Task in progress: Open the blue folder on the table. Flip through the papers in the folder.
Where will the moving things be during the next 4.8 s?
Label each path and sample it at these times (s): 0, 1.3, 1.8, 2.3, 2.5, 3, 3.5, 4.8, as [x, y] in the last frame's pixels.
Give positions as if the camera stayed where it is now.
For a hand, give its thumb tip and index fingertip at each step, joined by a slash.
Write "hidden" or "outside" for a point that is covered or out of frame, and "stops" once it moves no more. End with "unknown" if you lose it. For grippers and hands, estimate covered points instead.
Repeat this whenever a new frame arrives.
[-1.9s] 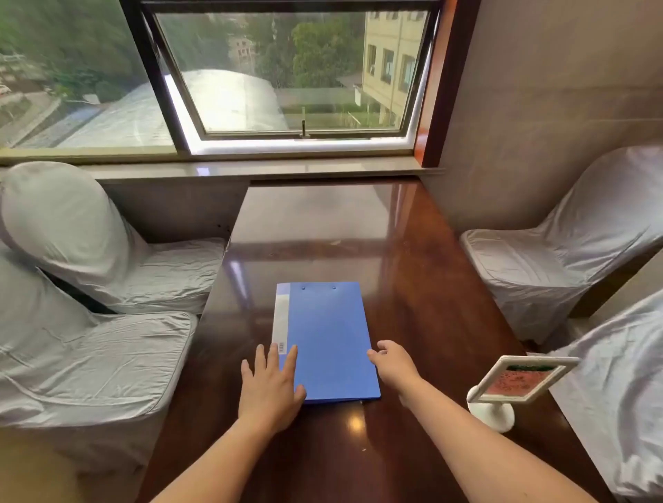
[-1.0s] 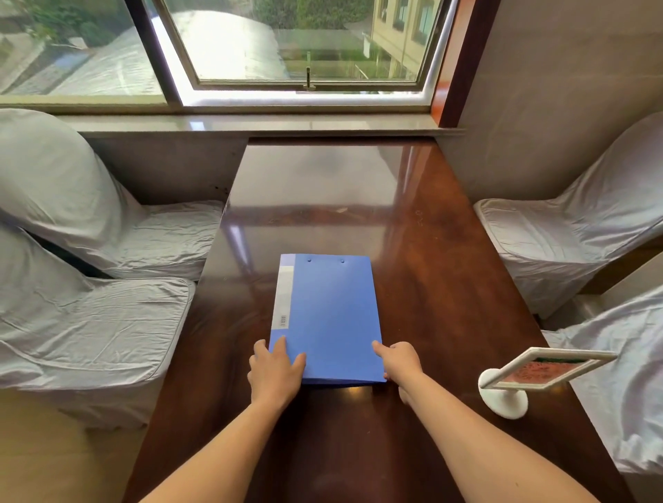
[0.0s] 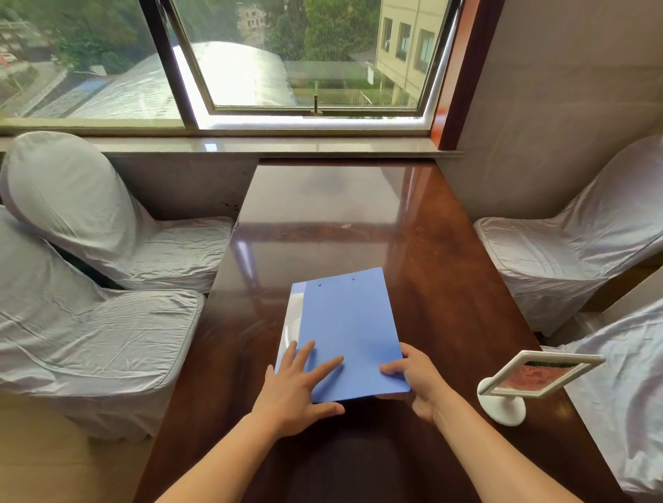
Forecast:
blue folder: [343, 335] [308, 318] [290, 306] [285, 288] [279, 282] [250, 285] [260, 294] [251, 297]
clipped drink menu pages: hidden [343, 328] [357, 309] [355, 284] [355, 276] [331, 278] [332, 280] [331, 284]
left hand: [343, 410]/[340, 357] [264, 321]/[272, 308] [242, 323]/[241, 312] [270, 339]/[277, 331] [278, 343]/[294, 343] [264, 355]/[271, 350] [272, 363]/[287, 363] [265, 363]/[278, 358]
right hand: [380, 373]/[374, 351] [381, 365]/[379, 343] [394, 350]/[394, 327] [397, 334]/[396, 308] [397, 329]/[397, 304] [395, 338]/[399, 293] [382, 326]/[392, 294] [376, 301]/[378, 303]

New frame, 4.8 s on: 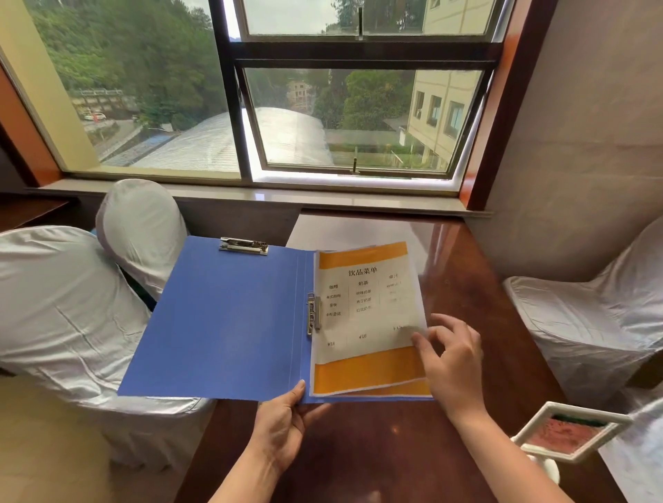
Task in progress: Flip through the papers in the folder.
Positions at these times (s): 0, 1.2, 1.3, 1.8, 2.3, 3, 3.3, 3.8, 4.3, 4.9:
blue folder: [300, 324] [310, 319] [312, 318] [310, 312] [300, 312] [299, 312] [296, 313] [299, 311] [301, 314] [297, 319]
clipped drink menu pages: [368, 319] [381, 317] [384, 317] [380, 305] [375, 312] [372, 311] [370, 312] [372, 301] [377, 305] [364, 303]
left hand: [305, 386]/[317, 383] [310, 389]/[314, 370] [311, 387]/[313, 368] [294, 356]/[307, 350] [285, 358]/[291, 348] [289, 357]/[300, 351] [285, 359]/[292, 351] [285, 359]/[293, 351] [288, 360]/[292, 349] [290, 362]/[296, 353]
right hand: [408, 337]/[410, 339] [416, 348]/[441, 316] [423, 351]/[433, 329] [417, 348]/[420, 322] [425, 373]/[429, 316] [423, 343]/[419, 326] [417, 379]/[416, 328] [415, 357]/[417, 346] [417, 345]/[413, 352] [389, 333]/[413, 287]

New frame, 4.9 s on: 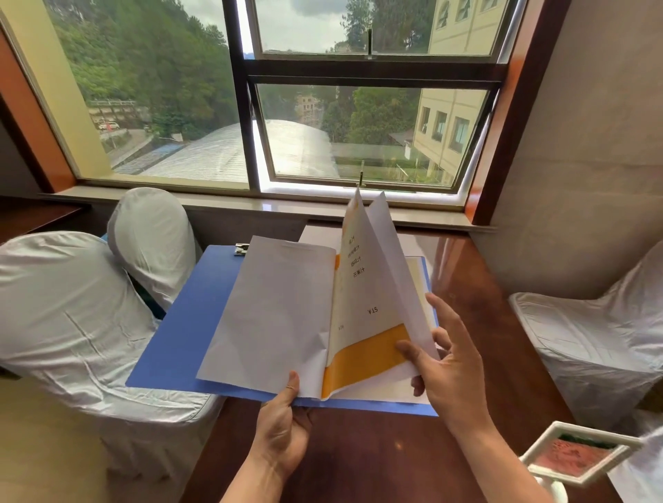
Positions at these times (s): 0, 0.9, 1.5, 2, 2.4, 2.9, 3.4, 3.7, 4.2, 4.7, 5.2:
blue folder: [304, 330] [313, 333] [322, 337] [309, 334] [304, 341] [298, 327] [294, 352] [302, 351] [317, 349] [317, 349] [325, 347]
clipped drink menu pages: [371, 316] [360, 324] [368, 337] [360, 338] [364, 339] [363, 326] [357, 348] [355, 348] [363, 345] [357, 342] [365, 344]
left hand: [296, 373]/[302, 364] [308, 389]/[321, 380] [305, 367]/[325, 354] [291, 369]/[301, 355] [289, 371]/[301, 359] [284, 375]/[289, 362] [286, 395]/[284, 378] [291, 394]/[287, 377] [303, 401]/[307, 377] [296, 398]/[313, 375] [291, 375]/[320, 359]
right hand: [396, 347]/[420, 302] [339, 339]/[323, 336] [282, 369]/[282, 348] [367, 367]/[371, 336] [427, 406]/[439, 345] [409, 372]/[414, 355] [392, 370]/[394, 357] [361, 364]/[354, 359] [301, 353]/[289, 349] [315, 365]/[312, 352] [313, 387]/[312, 352]

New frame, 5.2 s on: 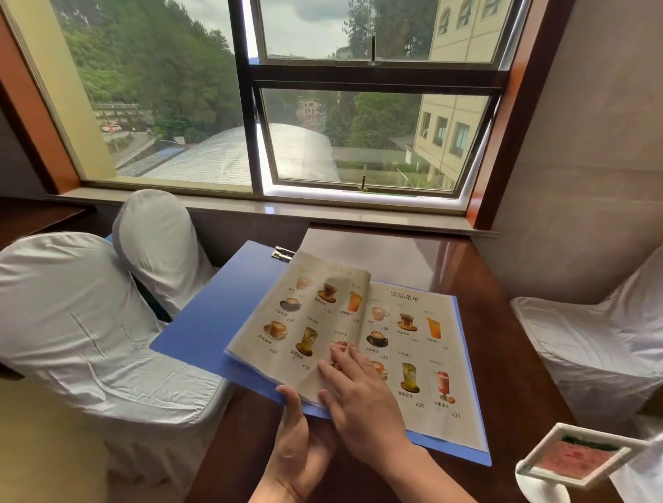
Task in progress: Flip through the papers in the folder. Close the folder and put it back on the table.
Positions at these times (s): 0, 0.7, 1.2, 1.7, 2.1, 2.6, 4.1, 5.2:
blue folder: [331, 347] [298, 351] [317, 348] [326, 363] [334, 373] [344, 385] [389, 407] [390, 421]
clipped drink menu pages: [371, 344] [341, 344] [355, 345] [360, 359] [362, 371] [367, 387] [413, 424] hidden
left hand: [298, 374]/[326, 360] [290, 388]/[287, 364] [290, 392]/[288, 371] [277, 395]/[269, 381] [284, 397]/[275, 382] [292, 397]/[286, 382] [362, 455]/[365, 406] [340, 454]/[327, 420]
right hand: [320, 387]/[319, 352] [397, 376]/[427, 349] [426, 382]/[424, 369] [431, 390]/[430, 378] [430, 395]/[428, 386] [435, 408]/[431, 401] [452, 432]/[442, 438] [446, 440]/[448, 433]

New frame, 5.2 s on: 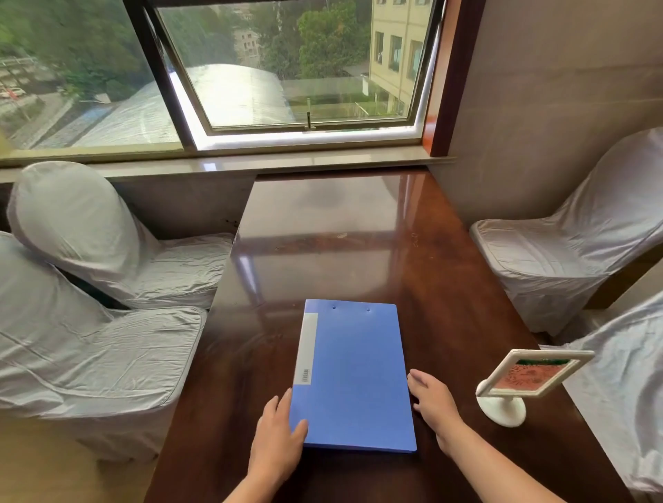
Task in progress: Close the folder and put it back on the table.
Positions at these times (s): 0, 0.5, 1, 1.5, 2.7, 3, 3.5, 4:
blue folder: [352, 373] [353, 368] [353, 358] [353, 357] [370, 362] [371, 362] stops
left hand: [303, 417]/[287, 385] [306, 425]/[295, 392] [307, 424]/[314, 393] [301, 421]/[288, 388] [318, 427]/[305, 391] [324, 430]/[313, 392] [331, 431]/[329, 394] [333, 432]/[340, 399]
right hand: [408, 379]/[411, 372] [414, 386]/[417, 372] [417, 390]/[417, 374] [426, 389]/[424, 374] [451, 409]/[445, 394] [450, 411]/[446, 397] [457, 413]/[452, 399] [456, 413]/[452, 398]

